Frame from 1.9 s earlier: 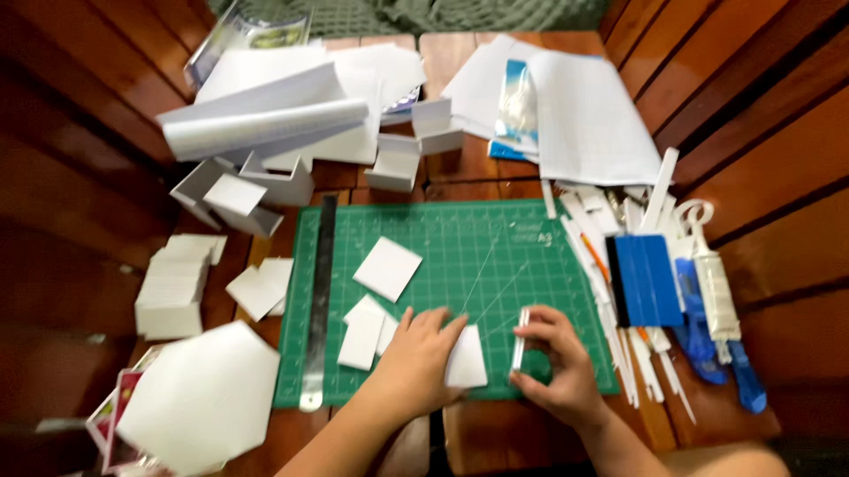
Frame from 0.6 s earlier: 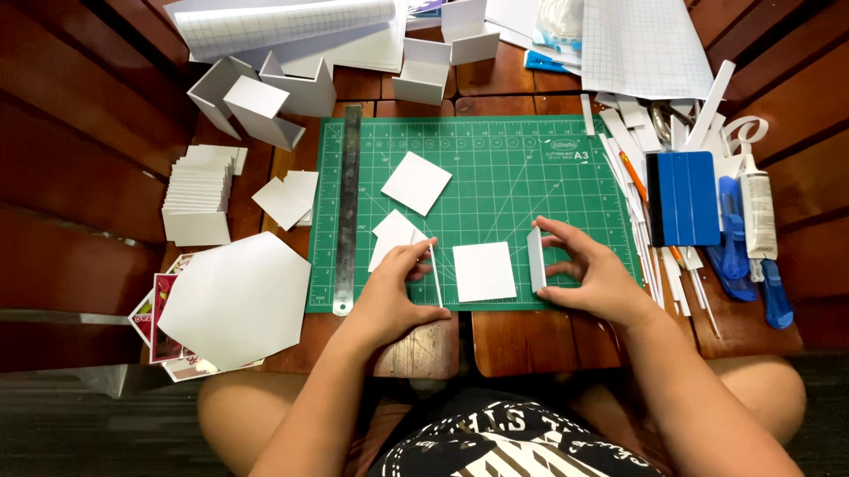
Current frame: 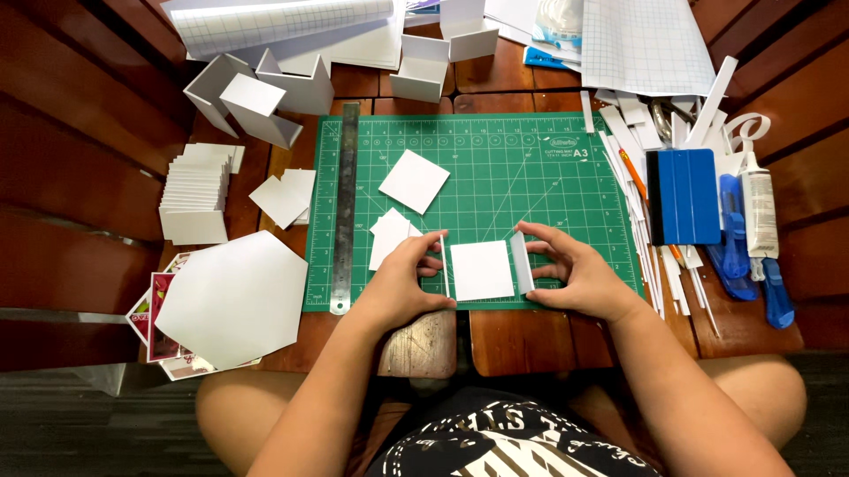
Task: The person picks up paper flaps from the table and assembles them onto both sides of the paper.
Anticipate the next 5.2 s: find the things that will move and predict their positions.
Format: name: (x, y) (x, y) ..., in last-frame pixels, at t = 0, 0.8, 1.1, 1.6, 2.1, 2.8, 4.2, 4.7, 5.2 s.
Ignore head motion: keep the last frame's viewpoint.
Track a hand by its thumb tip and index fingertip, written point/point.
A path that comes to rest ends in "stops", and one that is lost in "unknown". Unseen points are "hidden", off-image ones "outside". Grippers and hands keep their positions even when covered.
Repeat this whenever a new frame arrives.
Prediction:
left hand: (453, 312)/(443, 233) (455, 311)/(446, 234) (457, 316)/(446, 239) (458, 315)/(447, 238) (457, 307)/(455, 233) (456, 308)/(454, 234) (454, 308)/(456, 234) (459, 305)/(460, 237) (459, 306)/(458, 241)

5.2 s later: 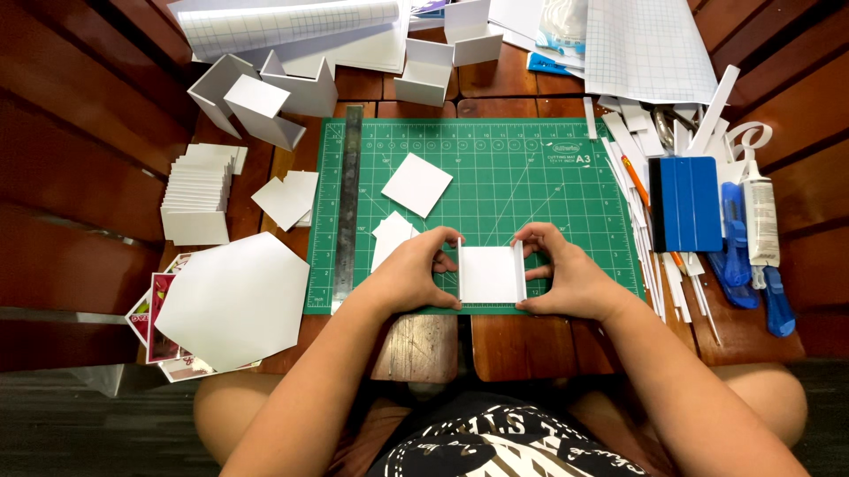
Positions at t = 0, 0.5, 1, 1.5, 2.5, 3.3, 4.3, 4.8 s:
white square paper base: (488, 274) (487, 274) (488, 273) (489, 273) (491, 273) (494, 269) (517, 105) (511, 103)
white paper flap: (459, 270) (459, 270) (459, 268) (460, 269) (461, 260) (464, 256) (496, 76) (490, 85)
white paper flap: (519, 272) (519, 272) (519, 270) (521, 270) (522, 266) (525, 260) (540, 96) (540, 93)
left hand: (460, 311)/(460, 246) (459, 311)/(461, 247) (456, 312)/(459, 242) (457, 311)/(459, 242) (464, 268)/(451, 264) (469, 270)/(461, 260) (500, 79)/(495, 89) (494, 90)/(487, 96)
right hand: (517, 310)/(517, 235) (517, 311)/(518, 237) (518, 311)/(519, 235) (517, 310)/(519, 234) (521, 269)/(523, 250) (524, 264)/(526, 249) (542, 94)/(544, 86) (544, 88)/(542, 81)

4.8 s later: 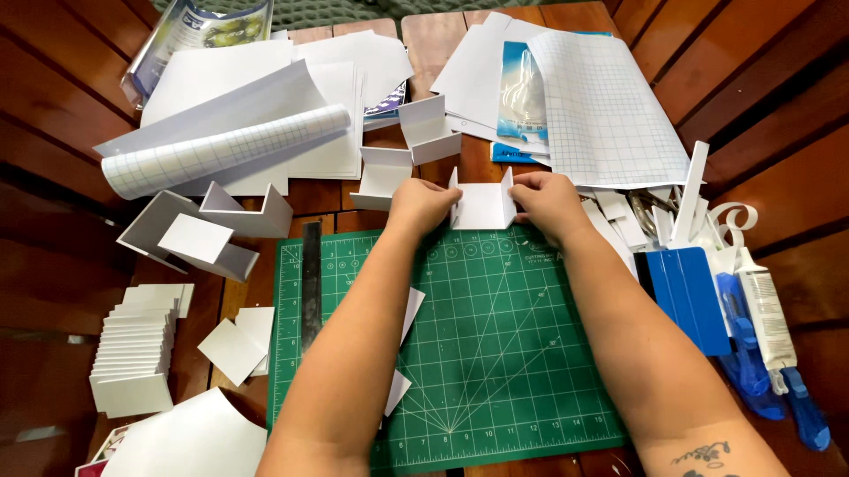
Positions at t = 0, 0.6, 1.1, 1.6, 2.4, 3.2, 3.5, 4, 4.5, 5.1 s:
left hand: (459, 197)/(452, 199) (454, 185)/(449, 188) (453, 186)/(450, 189) (451, 185)/(449, 187) (454, 187)/(449, 188) (454, 183)/(442, 186) (455, 192)/(441, 196) (359, 344)/(350, 318) (329, 458)/(327, 436) (391, 442)/(323, 397)
right hand: (511, 191)/(509, 180) (500, 178)/(498, 171) (495, 177)/(497, 172) (498, 178)/(501, 172) (497, 176)/(502, 172) (501, 168)/(503, 171) (519, 168)/(516, 174) (559, 239)/(554, 224) (501, 365)/(492, 347) (422, 332)/(396, 298)

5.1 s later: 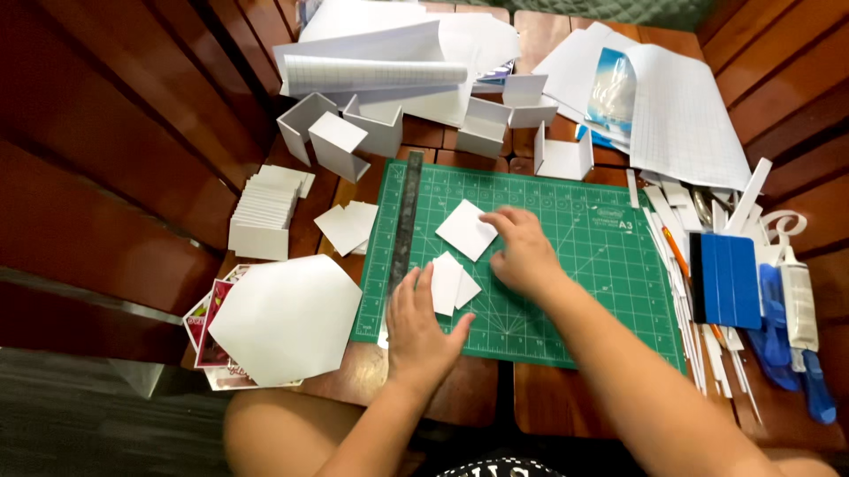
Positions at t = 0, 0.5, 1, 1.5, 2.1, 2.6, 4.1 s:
white square paper base: (467, 229) (467, 229) (467, 229) (468, 239) (573, 286) (549, 293) (550, 292)
white paper flap: (446, 285) (446, 285) (446, 285) (446, 285) (449, 283) (486, 276) (632, 299)
white paper flap: (467, 288) (467, 288) (467, 288) (467, 288) (467, 288) hidden (514, 402)
left hand: (468, 317)/(427, 263) (463, 321)/(427, 271) (462, 328)/(425, 268) (461, 315)/(430, 261) (461, 314)/(437, 250) (492, 311)/(467, 258) (508, 437)/(507, 378)
right hand: (498, 252)/(485, 217) (486, 230)/(449, 213) (518, 217)/(468, 197) (501, 247)/(463, 217) (596, 337)/(561, 251) (560, 328)/(554, 274) (642, 330)/(639, 278)

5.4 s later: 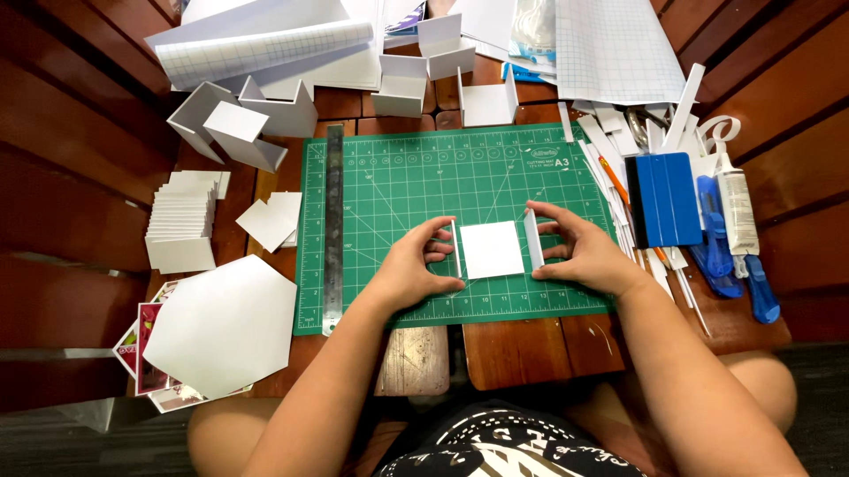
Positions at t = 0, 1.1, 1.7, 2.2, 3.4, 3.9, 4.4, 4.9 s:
left hand: (463, 291)/(451, 220) (469, 288)/(458, 217) (469, 286)/(460, 216) (469, 286)/(459, 213) (470, 287)/(463, 216) (463, 219)/(444, 223) (468, 242)/(450, 227) (464, 301)/(453, 224)
right hand: (538, 286)/(533, 207) (528, 283)/(526, 203) (527, 284)/(524, 205) (525, 285)/(525, 206) (525, 284)/(524, 208) (531, 227)/(528, 209) (525, 235)/(520, 212) (532, 292)/(521, 197)

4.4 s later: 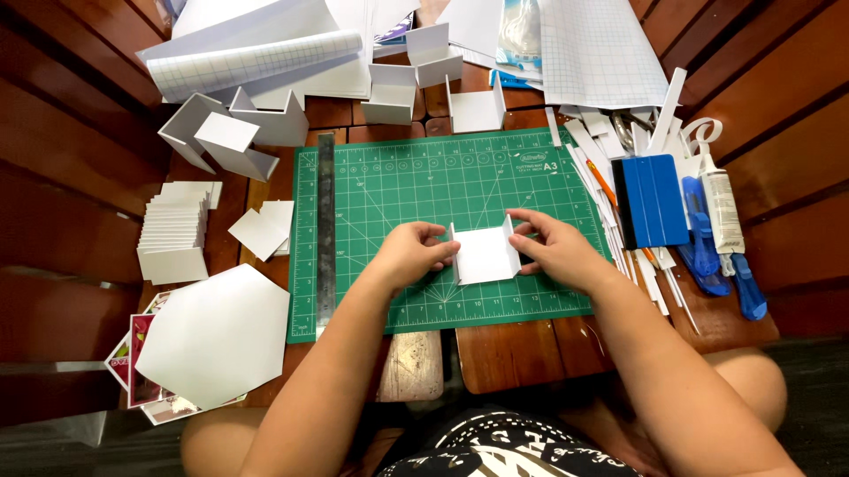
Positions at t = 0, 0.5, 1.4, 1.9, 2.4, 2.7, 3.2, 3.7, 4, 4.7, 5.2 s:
white square paper base: (484, 254) (483, 255) (483, 256) (484, 256) (482, 256) (483, 257) (483, 255) (482, 255) (481, 254) (431, 223) (431, 198)
white paper flap: (511, 245) (514, 246) (510, 248) (514, 247) (505, 248) (506, 246) (512, 245) (513, 245) (512, 245) (458, 211) (459, 185)
white paper flap: (454, 253) (455, 254) (455, 255) (455, 254) (454, 252) (455, 253) (453, 251) (453, 251) (450, 250) (402, 219) (405, 193)
left hand: (458, 246)/(441, 232) (455, 304)/(444, 228) (457, 295)/(448, 235) (425, 261)/(424, 223) (462, 247)/(443, 246) (462, 249)/(448, 246) (456, 248)/(453, 245) (456, 247)/(453, 245) (454, 245)/(451, 242) (401, 215)/(400, 214) (407, 185)/(405, 187)
right hand: (514, 237)/(509, 215) (522, 294)/(510, 200) (520, 288)/(504, 211) (527, 266)/(522, 209) (515, 247)/(511, 234) (502, 255)/(511, 236) (513, 249)/(514, 240) (512, 249)/(512, 241) (509, 249)/(510, 241) (455, 213)/(458, 207) (456, 186)/(461, 181)

